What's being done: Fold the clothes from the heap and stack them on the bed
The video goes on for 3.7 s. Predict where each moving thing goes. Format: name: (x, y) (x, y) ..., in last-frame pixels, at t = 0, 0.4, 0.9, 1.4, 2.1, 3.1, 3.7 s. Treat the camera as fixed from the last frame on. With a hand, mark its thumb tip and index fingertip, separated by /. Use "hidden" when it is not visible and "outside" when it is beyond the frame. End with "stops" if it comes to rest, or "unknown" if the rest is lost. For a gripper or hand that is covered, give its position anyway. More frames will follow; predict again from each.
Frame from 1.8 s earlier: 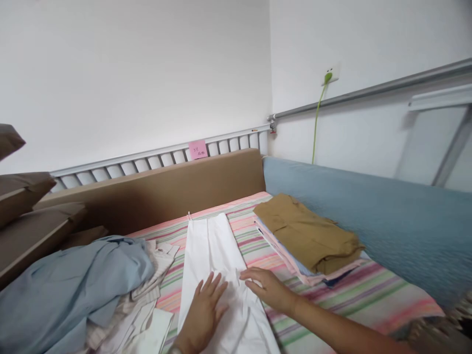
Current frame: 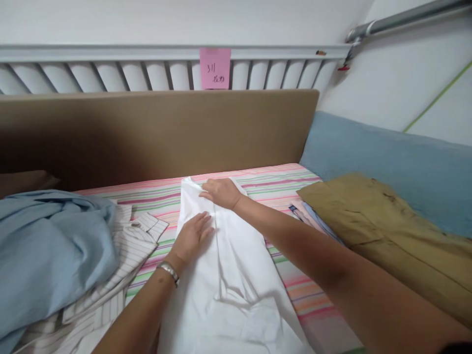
white shirt: (225, 275) (224, 306) (227, 318) (228, 299) (232, 310) (230, 312) outside
left hand: (210, 228)/(211, 218) (168, 234)/(173, 231) (190, 239)/(189, 224) (177, 228)/(174, 230) (211, 242)/(208, 224) (237, 268)/(236, 244) outside
right hand: (200, 196)/(204, 191) (219, 253)/(215, 253) (239, 241)/(233, 237) (255, 216)/(255, 210) (241, 235)/(237, 215) (239, 212)/(236, 210) (215, 234)/(215, 229)

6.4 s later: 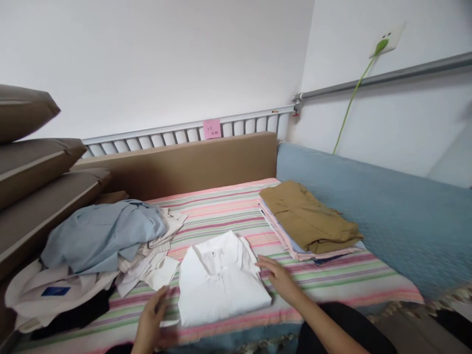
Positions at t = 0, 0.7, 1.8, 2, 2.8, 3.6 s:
left hand: (169, 301)/(170, 292) (193, 272)/(190, 274) (188, 259)/(186, 260) (181, 270)/(181, 276) (189, 306)/(188, 296) (180, 285)/(182, 276)
right hand: (268, 272)/(255, 266) (250, 259)/(252, 263) (252, 257)/(252, 265) (253, 258)/(252, 258) (240, 281)/(239, 264) (240, 280)/(238, 264)

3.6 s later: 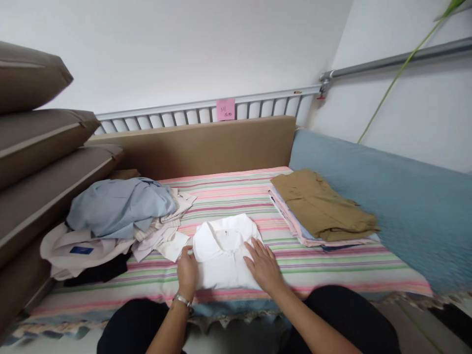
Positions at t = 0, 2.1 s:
left hand: (190, 256)/(191, 249) (196, 233)/(197, 231)

